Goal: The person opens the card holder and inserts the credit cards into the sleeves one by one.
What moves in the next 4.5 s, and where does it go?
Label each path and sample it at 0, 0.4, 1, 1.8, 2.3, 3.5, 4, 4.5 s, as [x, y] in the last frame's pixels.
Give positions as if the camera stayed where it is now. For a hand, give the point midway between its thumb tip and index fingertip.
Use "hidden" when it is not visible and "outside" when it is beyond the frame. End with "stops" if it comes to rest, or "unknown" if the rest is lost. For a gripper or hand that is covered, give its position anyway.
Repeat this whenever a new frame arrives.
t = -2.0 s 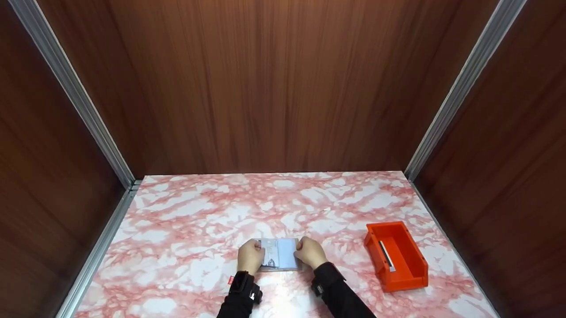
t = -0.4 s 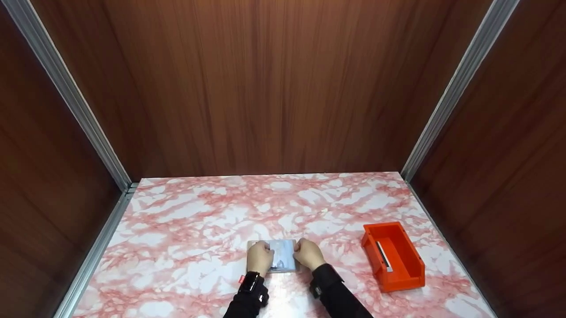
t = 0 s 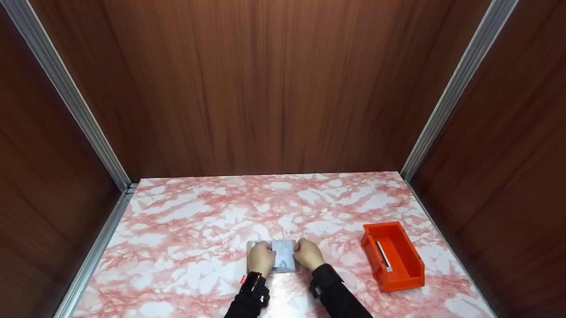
left hand: [277, 249] [277, 248] [274, 246] [258, 243] [251, 242] [252, 248] stops

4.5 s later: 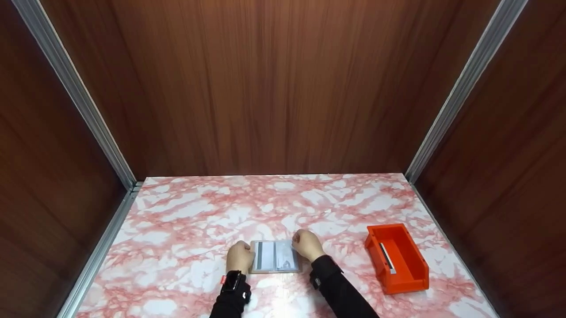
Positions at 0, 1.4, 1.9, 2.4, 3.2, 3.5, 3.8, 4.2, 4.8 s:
pale printed credit card: [286, 254] [286, 254] [286, 254] [286, 254] [283, 253] [281, 252] [280, 253] [277, 253] [273, 253]
right hand: [299, 239] [297, 239] [297, 238] [296, 237] [292, 232] [289, 231] [285, 231] [280, 232] [277, 233]

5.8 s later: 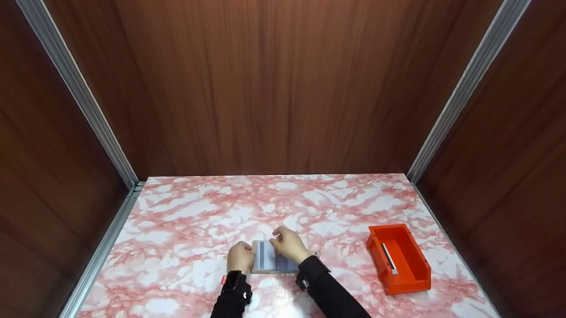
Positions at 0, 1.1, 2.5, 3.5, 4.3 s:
right hand: [277, 235] [293, 231] [346, 222] [388, 225] [393, 241]

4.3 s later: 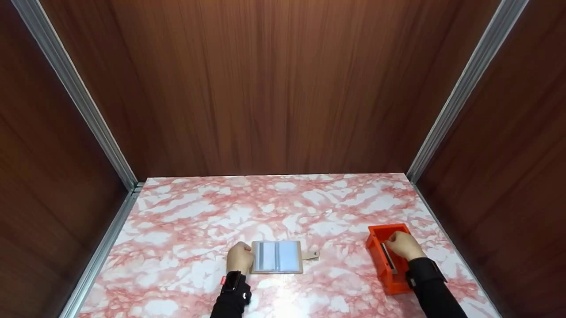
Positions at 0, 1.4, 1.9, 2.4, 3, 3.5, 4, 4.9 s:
white credit card with black stripe: [388, 257] [388, 257] [388, 257] hidden hidden [388, 250] [388, 246] [394, 237]

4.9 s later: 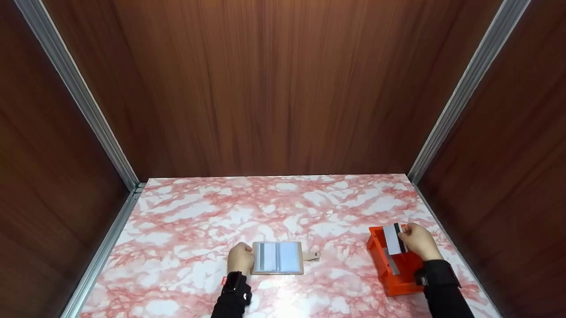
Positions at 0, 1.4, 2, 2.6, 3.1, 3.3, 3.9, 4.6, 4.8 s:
white credit card with black stripe: [394, 238] [362, 227] [345, 231] [330, 237] [314, 242] [309, 244] [297, 247] [286, 254] [285, 255]
right hand: [406, 231] [374, 220] [355, 226] [341, 231] [326, 235] [320, 236] [308, 240] [297, 247] [296, 247]

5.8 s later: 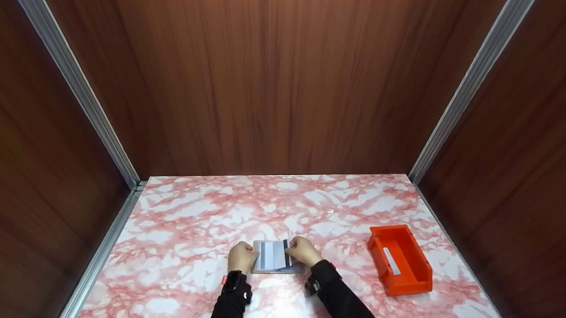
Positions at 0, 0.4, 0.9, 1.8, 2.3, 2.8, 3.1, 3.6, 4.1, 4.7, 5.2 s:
white credit card with black stripe: [281, 254] [282, 253] [285, 251] [282, 252] [276, 254] [272, 254] [270, 254] stops
right hand: [294, 247] [295, 246] [296, 245] [294, 246] [288, 249] [287, 248] [286, 248] [282, 249] [285, 245] [304, 239] [324, 232]

